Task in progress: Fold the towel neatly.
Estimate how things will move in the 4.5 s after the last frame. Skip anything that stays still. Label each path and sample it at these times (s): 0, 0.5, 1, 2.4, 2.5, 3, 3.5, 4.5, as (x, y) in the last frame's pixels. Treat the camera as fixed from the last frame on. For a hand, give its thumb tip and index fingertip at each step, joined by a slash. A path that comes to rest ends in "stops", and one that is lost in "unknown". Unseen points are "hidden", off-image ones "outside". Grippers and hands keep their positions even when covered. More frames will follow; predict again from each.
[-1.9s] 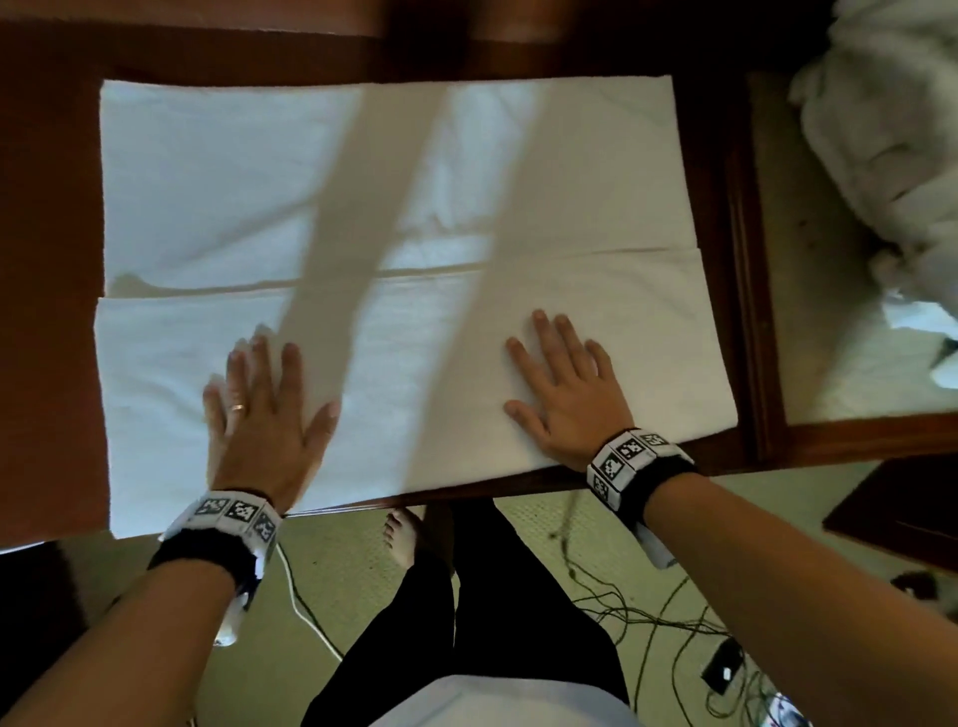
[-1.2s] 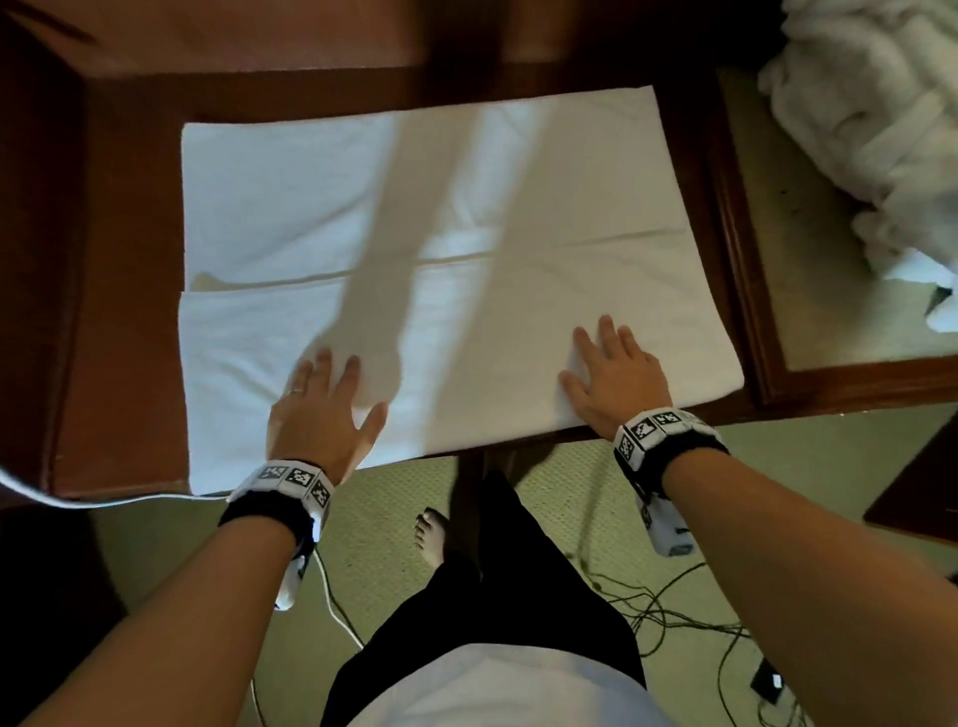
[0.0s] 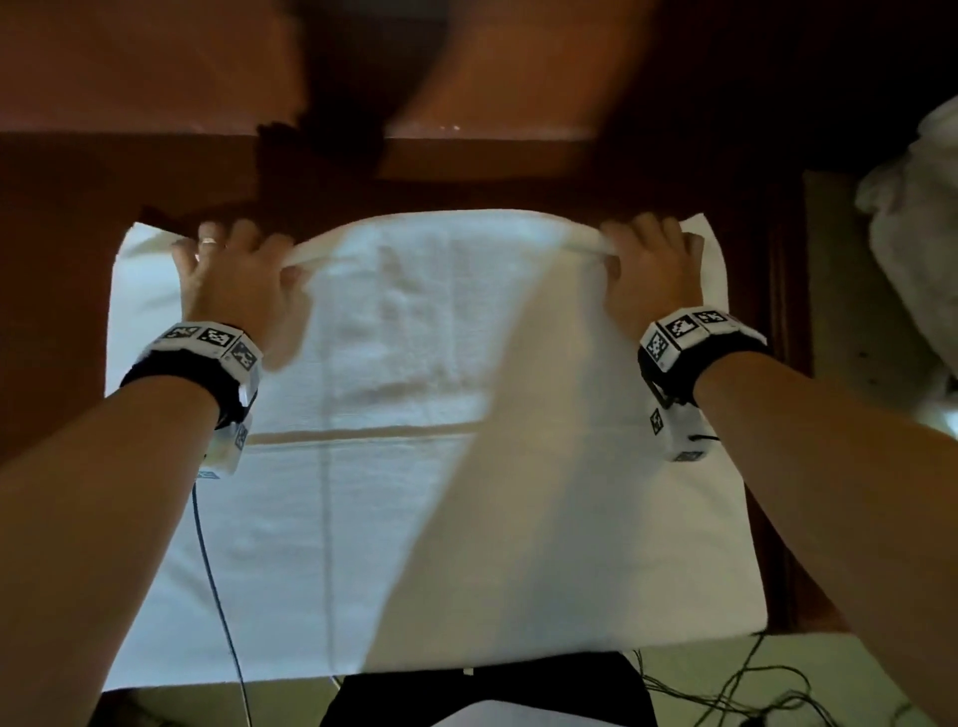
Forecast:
white hotel towel with gold lettering: (431, 442) (416, 482) (411, 537) (416, 525) (416, 525) (416, 525) (416, 525) (408, 495)
left hand: (286, 269)/(274, 248) (175, 287)/(167, 293) (246, 620)/(234, 622) (153, 610)/(181, 537) (101, 617)/(137, 538) (294, 590)/(286, 512) (345, 546)/(317, 481) (353, 534)/(315, 474)
right hand: (617, 264)/(613, 234) (653, 271)/(663, 261) (640, 560)/(644, 527) (538, 605)/(509, 552) (536, 610)/(499, 559) (460, 589)/(457, 527) (389, 522)/(398, 465) (693, 512)/(705, 503)

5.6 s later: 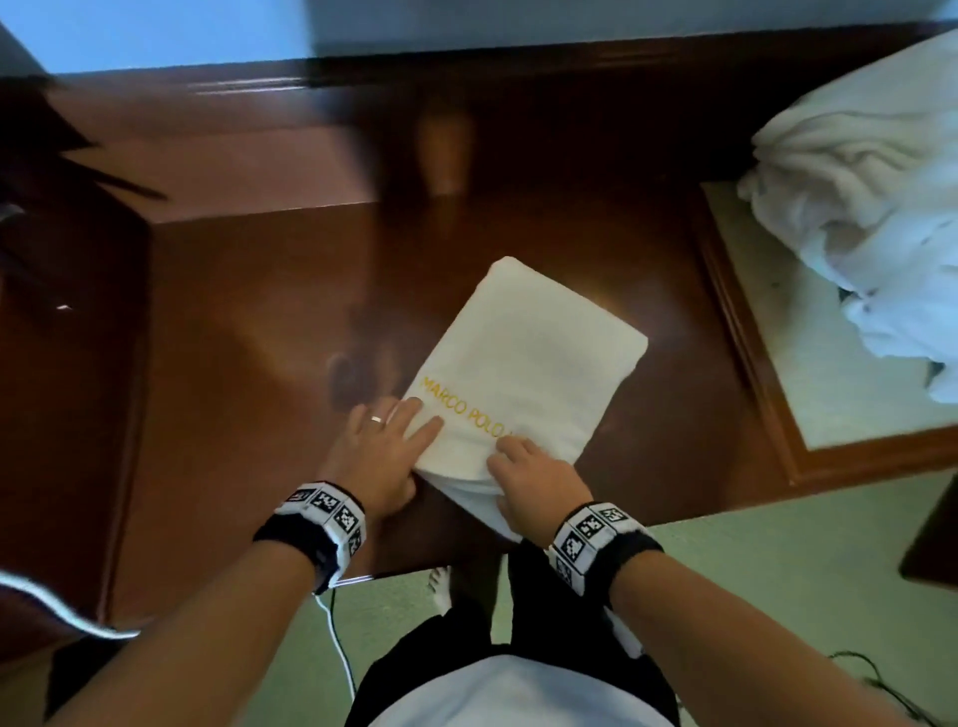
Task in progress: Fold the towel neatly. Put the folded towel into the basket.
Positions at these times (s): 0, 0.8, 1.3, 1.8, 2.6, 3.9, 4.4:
white hotel towel with gold lettering: (524, 382) (550, 345) (552, 343) (552, 343) (550, 349) outside outside
left hand: (392, 500)/(422, 432) (455, 430)/(469, 426) (515, 390)/(510, 351) (525, 320)/(508, 272) (471, 359)/(446, 336) outside outside
right hand: (512, 510)/(504, 483) (613, 475)/(612, 456) (563, 390)/(568, 371) (583, 333)/(598, 298) (600, 391)/(621, 364) outside outside

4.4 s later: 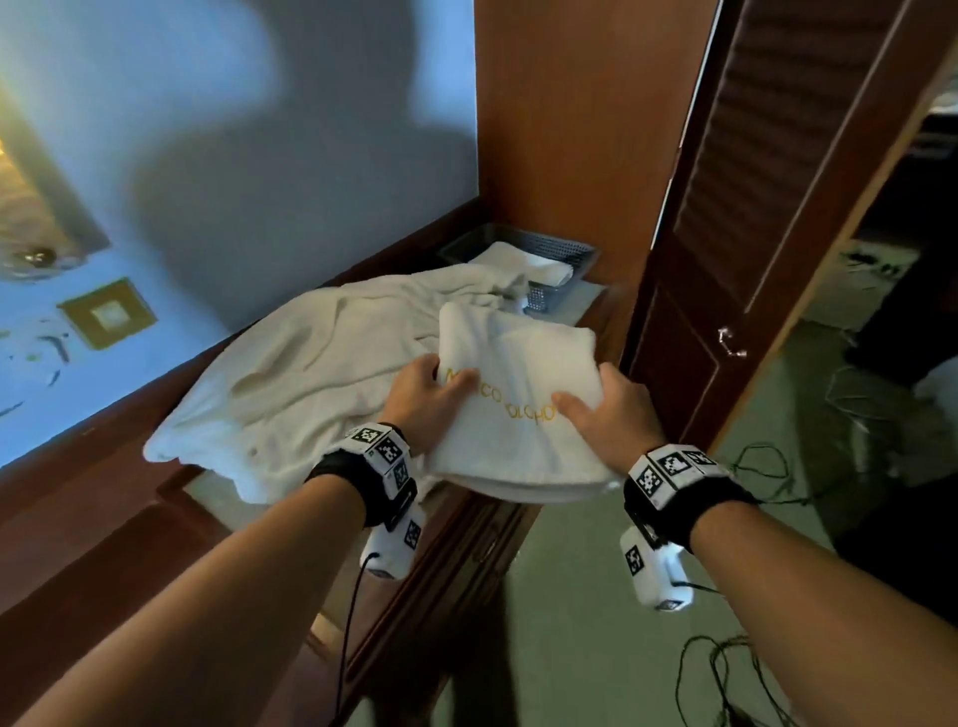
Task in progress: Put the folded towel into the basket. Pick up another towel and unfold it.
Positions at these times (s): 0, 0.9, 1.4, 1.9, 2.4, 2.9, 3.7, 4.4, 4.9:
white hotel towel with gold lettering: (519, 397) (607, 226) (551, 214) (509, 241) (516, 249) stops
left hand: (475, 369)/(457, 382) (585, 217)/(572, 233) (546, 226)/(539, 233) (515, 251)/(507, 258) (529, 261)/(513, 269) (539, 279)/(524, 277) (468, 267)/(462, 276) (400, 336)/(386, 310) (366, 310)/(356, 322)
right hand: (554, 395)/(583, 394) (635, 221)/(650, 220) (571, 211)/(581, 209) (529, 240)/(534, 239) (548, 252)/(553, 251) (553, 269)/(544, 266) (510, 267)/(519, 273) (420, 321)/(424, 318) (362, 247)/(364, 252)

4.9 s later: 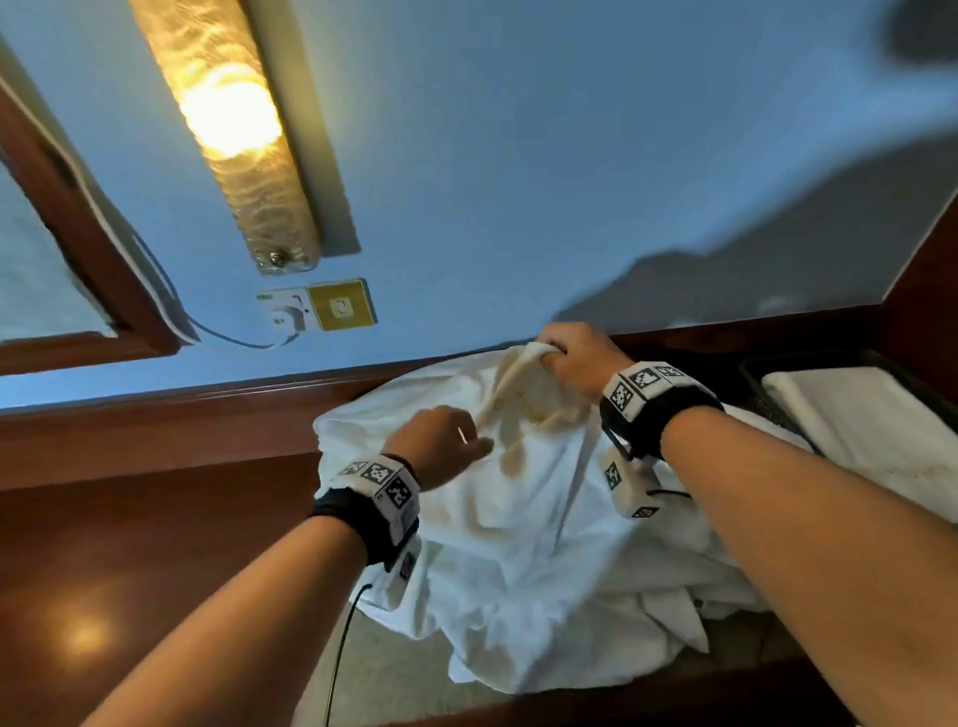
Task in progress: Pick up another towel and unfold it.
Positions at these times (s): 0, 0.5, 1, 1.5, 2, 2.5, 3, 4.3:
white hotel towel with gold lettering: (524, 465) (315, 565) (111, 600) (64, 604) (111, 499) (106, 501) outside (217, 507)
left hand: (492, 445)/(475, 450) (278, 402)/(278, 409) outside outside outside outside outside (83, 258)/(156, 331)
right hand: (548, 358)/(544, 367) (323, 427)/(339, 417) (395, 446)/(393, 467) outside (108, 337)/(81, 360) (224, 295)/(209, 310) (152, 406)/(193, 437) (500, 394)/(486, 385)

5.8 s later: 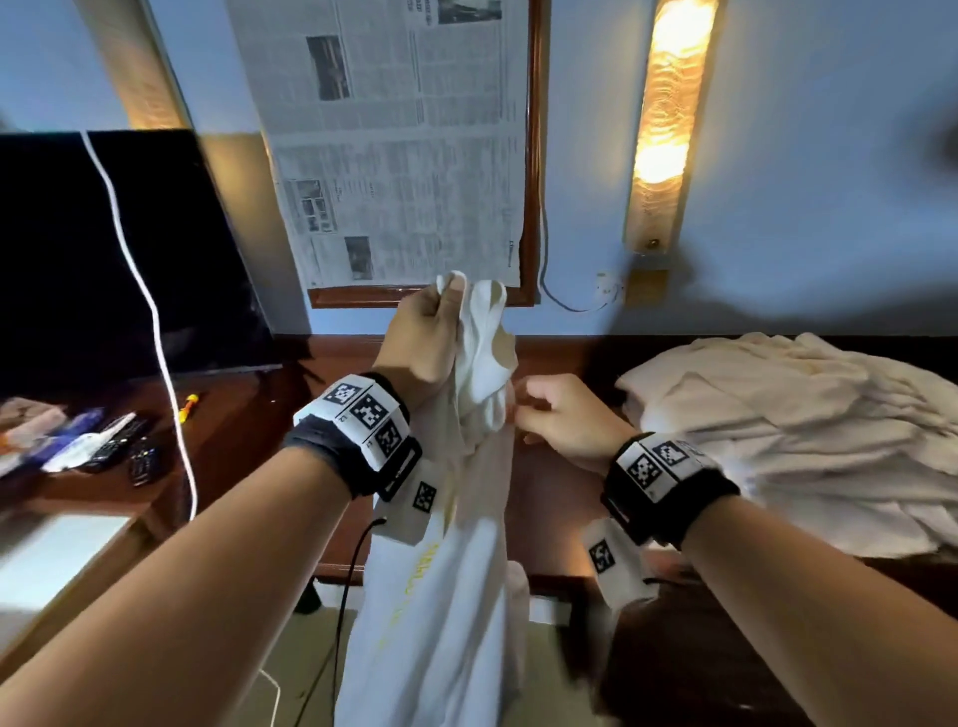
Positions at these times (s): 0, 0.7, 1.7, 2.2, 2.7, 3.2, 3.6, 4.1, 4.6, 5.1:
white hotel towel with gold lettering: (449, 525) (422, 495) (483, 506) (454, 532) (464, 542) (449, 452) (425, 467) (433, 528) (473, 508) (468, 446)
left hand: (459, 272)/(463, 323) (318, 292)/(337, 326) (444, 314)/(448, 343) (397, 319)/(406, 351) (412, 336)/(421, 355) (397, 230)/(414, 234) (414, 248)/(392, 253) (416, 331)/(442, 348) (447, 329)/(460, 346) (366, 249)/(366, 285)
right hand: (504, 413)/(505, 419) (529, 442)/(543, 457) (583, 502)/(601, 517) (546, 489)/(547, 498) (495, 293)/(478, 297) (419, 207)/(399, 201) (416, 230)/(387, 234) (429, 322)/(438, 332) (475, 334)/(474, 350) (612, 487)/(624, 490)

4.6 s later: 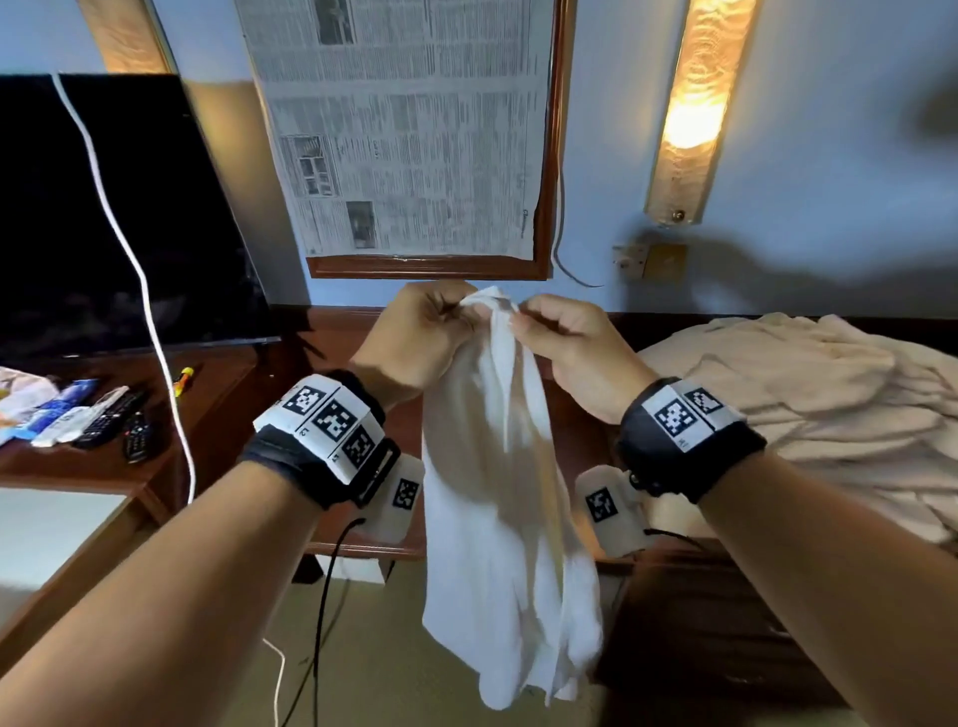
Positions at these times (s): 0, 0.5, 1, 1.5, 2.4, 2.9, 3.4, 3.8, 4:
white hotel towel with gold lettering: (501, 510) (490, 436) (515, 453) (504, 464) (439, 531) (492, 490) (616, 455) (635, 458) (639, 455)
left hand: (474, 310)/(488, 330) (385, 217)/(383, 258) (472, 283)/(474, 302) (503, 297)/(503, 317) (458, 341)/(445, 366) (514, 343)/(504, 363) (564, 419)/(564, 432) (568, 393)/(561, 393) (591, 403)/(572, 406)
right hand: (507, 317)/(504, 335) (634, 477)/(648, 481) (616, 441)/(612, 449) (521, 335)/(554, 362) (583, 543)/(585, 518) (531, 343)/(542, 361) (632, 255)/(625, 258) (711, 265)/(706, 273) (710, 255)/(704, 265)

